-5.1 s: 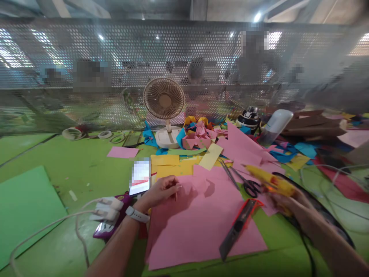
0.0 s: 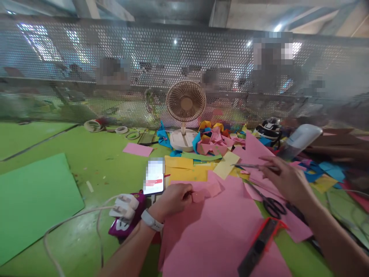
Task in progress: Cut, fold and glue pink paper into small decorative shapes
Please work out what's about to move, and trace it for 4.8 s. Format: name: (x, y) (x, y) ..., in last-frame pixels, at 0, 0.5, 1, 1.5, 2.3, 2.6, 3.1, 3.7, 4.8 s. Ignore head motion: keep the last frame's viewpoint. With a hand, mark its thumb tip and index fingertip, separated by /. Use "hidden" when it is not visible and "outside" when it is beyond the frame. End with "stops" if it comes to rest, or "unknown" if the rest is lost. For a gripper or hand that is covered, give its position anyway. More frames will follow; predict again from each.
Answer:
metal tweezers: (251, 166) (218, 160) (230, 159) (217, 166) hidden hidden hidden (214, 172) (219, 156)
pale yellow paper rectangle: (227, 165) (210, 168) (215, 167) (203, 165) (207, 169) (205, 167) (232, 172) (237, 164) (237, 164)
left hand: (188, 196)/(189, 200) (187, 197)/(191, 199) (187, 197)/(191, 200) (196, 185)/(191, 175) (185, 176)/(184, 188) (183, 175)/(183, 186) (187, 176)/(187, 175) (196, 182)/(200, 195) (185, 174)/(186, 176)
right hand: (260, 168)/(257, 161) (216, 160)/(215, 162) (226, 157)/(225, 158) (220, 161)/(218, 165) (221, 167)/(219, 165) (216, 175)/(217, 175) (244, 162)/(240, 166) (230, 148)/(214, 159) (210, 158)/(209, 157)

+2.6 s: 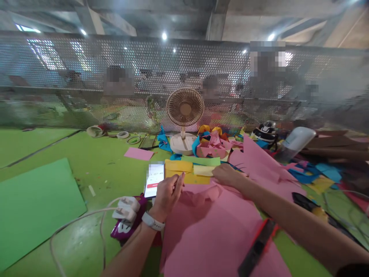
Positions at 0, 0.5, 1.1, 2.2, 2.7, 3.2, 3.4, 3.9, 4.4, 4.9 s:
metal tweezers: hidden hidden (212, 173) (218, 159) (214, 161) (211, 161) (211, 161) (210, 159) (211, 158) (216, 167)
pale yellow paper rectangle: (205, 170) (231, 174) (234, 166) stops
left hand: (183, 177)/(183, 189) (187, 178)/(188, 178) (196, 184)/(199, 197) (185, 176)/(186, 178) (190, 183)/(187, 191) (189, 184)/(187, 192) (190, 184)/(188, 192) (190, 184)/(187, 192) (189, 184)/(186, 193) (191, 179)/(195, 181)
right hand: (215, 178)/(217, 178) (242, 164)/(239, 168) (227, 150)/(212, 162) (209, 161)/(208, 160) (206, 161)/(205, 163) (202, 164)/(202, 165) (202, 163)/(202, 165) (204, 160)/(203, 161) (205, 159)/(204, 161) (208, 169)/(206, 169)

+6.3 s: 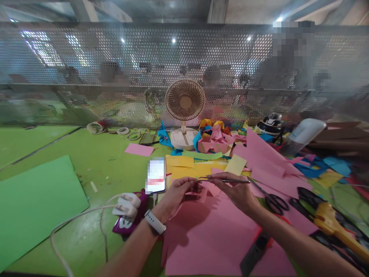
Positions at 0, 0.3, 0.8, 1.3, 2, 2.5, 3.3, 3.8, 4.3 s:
small folded pink paper: (204, 189) (207, 189) (207, 190) (208, 193) stops
left hand: (198, 181)/(199, 184) (200, 183)/(200, 185) (202, 187)/(204, 189) (203, 191)/(205, 195) (195, 198)/(196, 197) (199, 198)/(198, 199) (198, 199)/(198, 199) (201, 194)/(198, 198) (203, 192)/(199, 199)
right hand: (213, 181)/(211, 178) (217, 177)/(216, 173) (217, 176)/(218, 175) (216, 176)/(217, 177) (218, 175)/(218, 175) (216, 178)/(216, 180) (216, 178)/(217, 180) stops

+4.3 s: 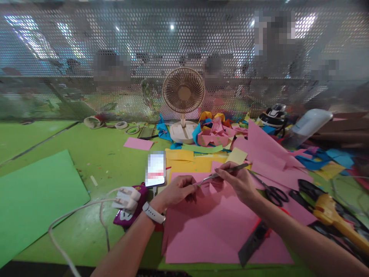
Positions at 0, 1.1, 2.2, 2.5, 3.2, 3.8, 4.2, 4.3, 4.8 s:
metal tweezers: (224, 172) (226, 165) (228, 173) stops
left hand: (202, 186)/(197, 192) (205, 192)/(200, 194) stops
right hand: (218, 171)/(219, 173) (222, 177)/(210, 165) (225, 171)/(220, 172) (223, 170)/(219, 168) stops

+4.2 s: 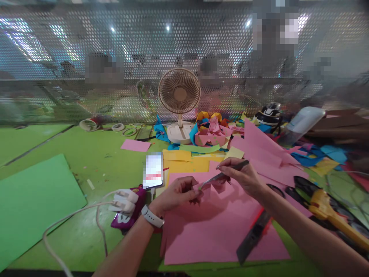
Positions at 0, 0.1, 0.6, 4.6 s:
yellow hot glue gun: (323, 205) (323, 205) (323, 205) (321, 196)
small folded pink paper: (210, 189) (210, 189) (210, 189) (204, 184)
left hand: (203, 192)/(198, 192) (203, 191)/(198, 192) (203, 193)/(198, 195) (189, 192)/(189, 191)
right hand: (220, 168)/(219, 169) (220, 168)/(219, 169) (220, 169)/(218, 168) (325, 207)/(329, 183)

